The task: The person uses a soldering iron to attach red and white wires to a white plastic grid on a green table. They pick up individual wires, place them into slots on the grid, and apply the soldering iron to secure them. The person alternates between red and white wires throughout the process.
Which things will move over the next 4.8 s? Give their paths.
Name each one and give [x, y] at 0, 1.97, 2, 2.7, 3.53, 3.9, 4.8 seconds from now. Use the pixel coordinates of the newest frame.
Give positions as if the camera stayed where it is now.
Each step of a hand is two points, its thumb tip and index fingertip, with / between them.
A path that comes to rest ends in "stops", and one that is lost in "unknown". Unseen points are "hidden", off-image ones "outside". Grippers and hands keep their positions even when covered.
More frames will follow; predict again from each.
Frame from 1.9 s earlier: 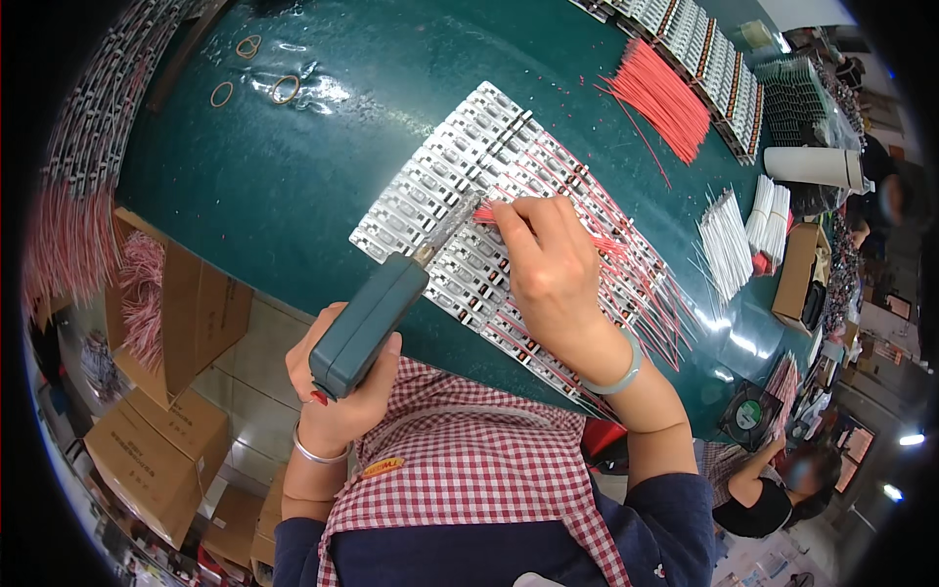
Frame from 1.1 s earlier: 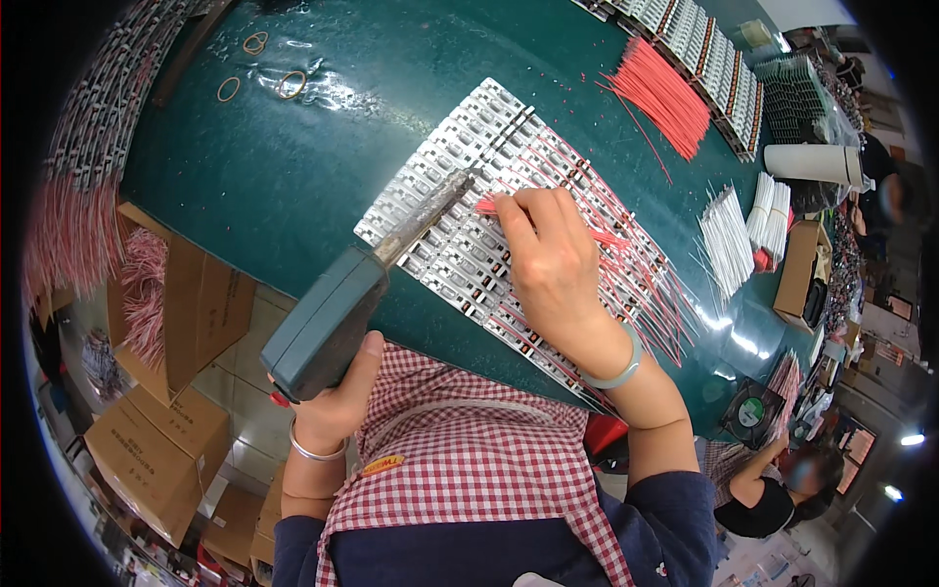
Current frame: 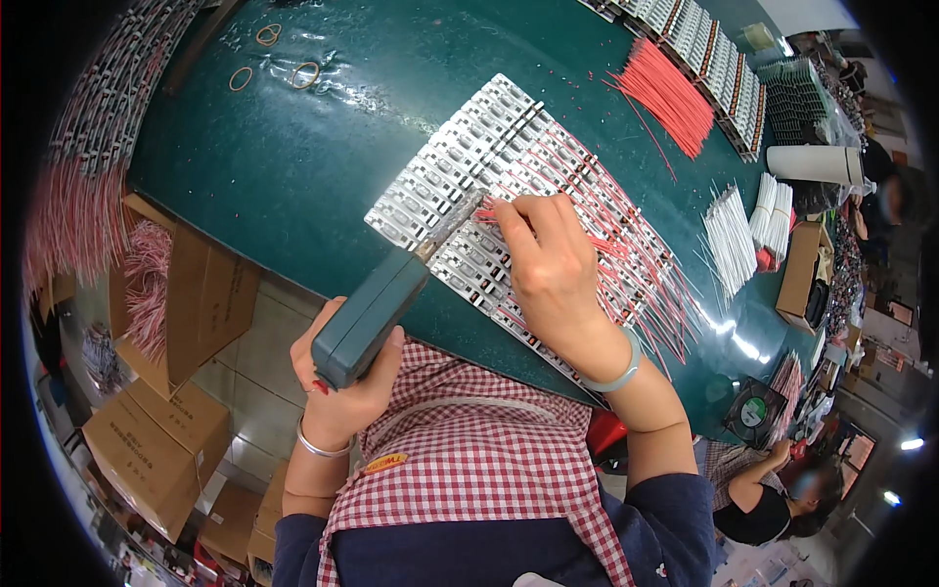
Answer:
dark green soldering gun: [381, 298] [372, 309] [372, 309] [379, 303] [352, 313] [336, 313] [357, 315]
small bunch of red wires: [489, 214] [478, 225] [477, 225] [479, 223] [479, 225] [605, 288] [466, 235]
left hand: [393, 335]/[381, 315] [384, 344]/[374, 321] [385, 344]/[375, 321] [386, 341]/[379, 323] [375, 350]/[363, 326] [362, 348]/[347, 324] [375, 351]/[363, 328]
right hand: [511, 235]/[509, 205] [504, 239]/[496, 213] [505, 239]/[496, 213] [509, 235]/[496, 212] [509, 241]/[501, 216] [626, 299]/[620, 285] [498, 251]/[485, 224]

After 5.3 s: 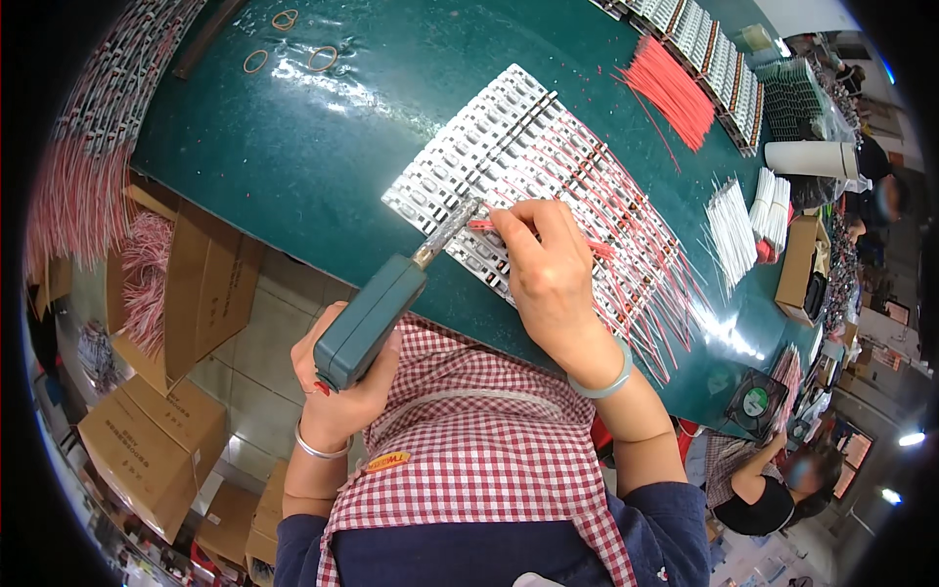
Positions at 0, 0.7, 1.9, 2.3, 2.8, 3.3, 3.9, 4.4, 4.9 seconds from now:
dark green soldering gun: [381, 302] [356, 313] [350, 324] [353, 329] [366, 329] [348, 335] [354, 341] stops
small bunch of red wires: [483, 225] [478, 228] [480, 224] [472, 231] [471, 230] [473, 230] [463, 242] stops
left hand: [393, 339]/[383, 321] [381, 346]/[362, 317] [375, 355]/[361, 331] [375, 358]/[362, 336] [380, 361]/[369, 343] [372, 363]/[356, 339] [372, 371]/[360, 351] stops
right hand: [512, 241]/[503, 212] [510, 251]/[499, 220] [507, 244]/[499, 222] [497, 251]/[492, 234] [495, 249]/[487, 233] [496, 247]/[488, 231] [496, 265]/[482, 241] [489, 261]/[482, 241] [489, 261]/[479, 242]

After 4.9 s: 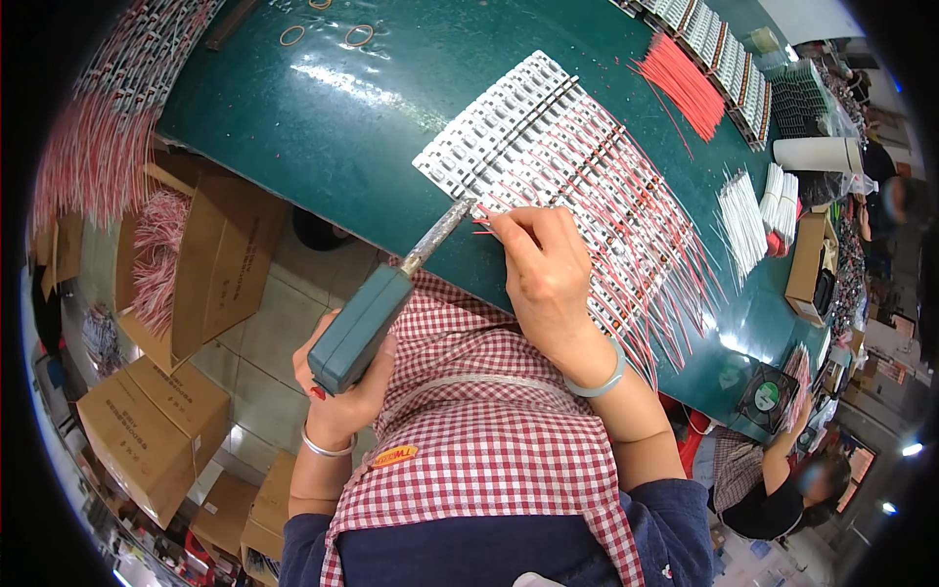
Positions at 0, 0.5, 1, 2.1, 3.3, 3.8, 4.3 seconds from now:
dark green soldering gun: [371, 311] [369, 311] [335, 287] [344, 233] [440, 121] [515, 149] [529, 161]
small bunch of red wires: [483, 222] [484, 222] [544, 241] hidden hidden hidden hidden
small bunch of white wires: hidden hidden hidden [748, 224] [612, 112] [600, 120] [602, 122]
left hand: [388, 344]/[376, 322] [388, 344]/[375, 323] [366, 324]/[346, 291] [387, 285]/[360, 236] [475, 183]/[446, 129] [528, 193]/[523, 171] [527, 195]/[525, 174]
right hand: [510, 237]/[501, 217] [510, 237]/[502, 216] [565, 262]/[557, 243] [745, 232]/[747, 225] [627, 135]/[620, 117] [619, 150]/[615, 118] [619, 152]/[616, 118]

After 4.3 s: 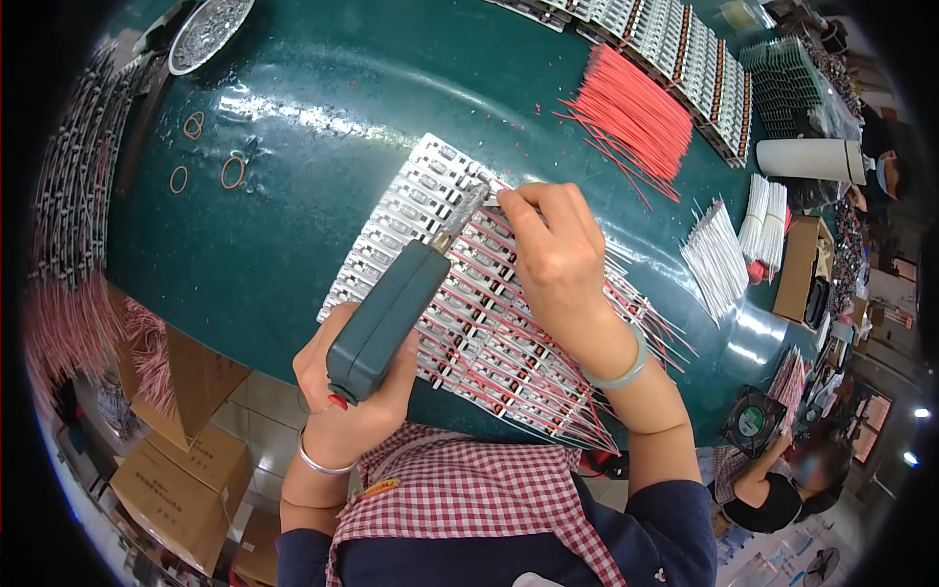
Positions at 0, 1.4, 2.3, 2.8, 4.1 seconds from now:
dark green soldering gun: [401, 298] [387, 315] [370, 332] [378, 333] [367, 353]
small bunch of white wires: [496, 198] [489, 213] [487, 220] [481, 226] [472, 243]
left hand: [403, 337]/[395, 320] [397, 355]/[386, 329] [389, 367]/[377, 344] [390, 371]/[379, 347] [382, 385]/[370, 364]
right hand: [522, 229]/[512, 193] [512, 240]/[504, 209] [515, 248]/[505, 215] [506, 256]/[496, 225] [500, 274]/[490, 240]

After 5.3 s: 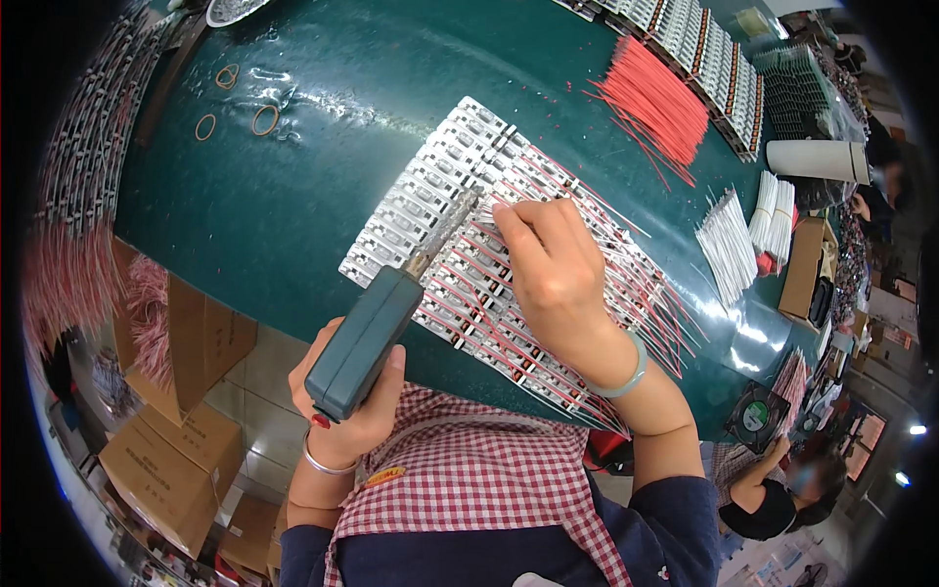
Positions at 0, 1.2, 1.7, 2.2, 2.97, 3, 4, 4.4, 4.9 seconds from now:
dark green soldering gun: [377, 320] [366, 333] [383, 331] [360, 340] [376, 346] [376, 346] [353, 359] [362, 357] [362, 359]
small bunch of white wires: [490, 210] [481, 225] [475, 225] [476, 224] [462, 239] [462, 239] [449, 252] stops
left hand: [391, 354]/[379, 328] [382, 366]/[371, 345] [386, 363]/[375, 351] [380, 376]/[365, 353] [380, 376]/[367, 363] [380, 377]/[367, 364] [369, 391]/[355, 368] [371, 388]/[359, 374] [372, 388]/[359, 376]
right hand: [517, 246]/[508, 210] [509, 256]/[500, 223] [500, 255]/[492, 224] [498, 254]/[492, 224] [487, 270]/[478, 240] [486, 270]/[477, 240] [475, 282]/[465, 255] stops

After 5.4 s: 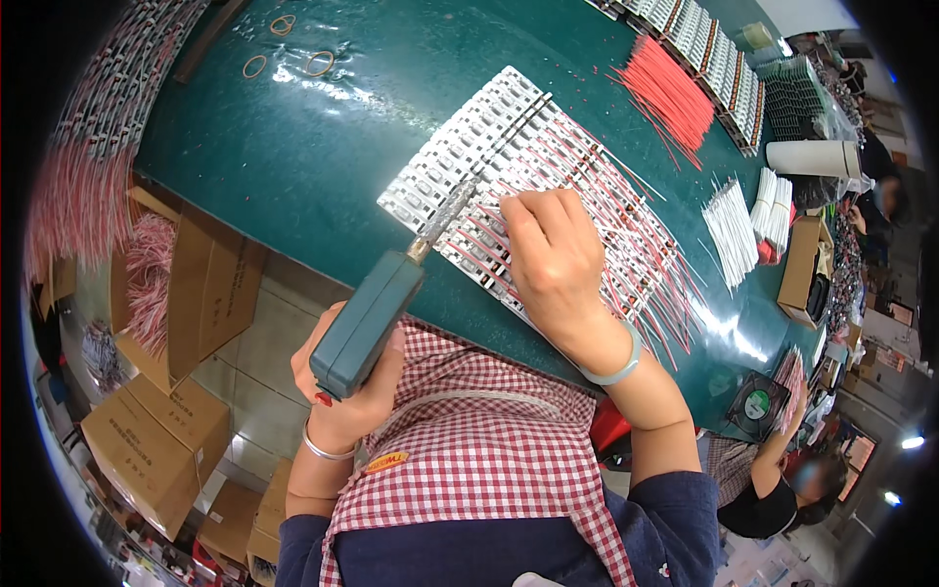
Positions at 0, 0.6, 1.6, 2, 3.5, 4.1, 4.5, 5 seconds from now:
dark green soldering gun: [379, 301] [393, 302] [370, 314] [385, 314] [385, 324] [362, 327] [351, 321] [347, 321]
small bunch of white wires: [497, 203] [488, 207] [480, 218] [479, 219] [477, 228] [481, 230] [542, 179] [528, 186]
left hand: [391, 338]/[383, 310] [395, 339]/[388, 322] [387, 350]/[375, 326] [392, 349]/[383, 331] [390, 354]/[382, 342] [387, 358]/[371, 336] [380, 351]/[363, 332] [379, 354]/[357, 328]
right hand: [516, 228]/[511, 200] [506, 232]/[503, 207] [500, 244]/[495, 221] [498, 240]/[493, 221] [496, 242]/[487, 229] [497, 243]/[490, 230] [551, 187]/[556, 181] [539, 196]/[542, 190]

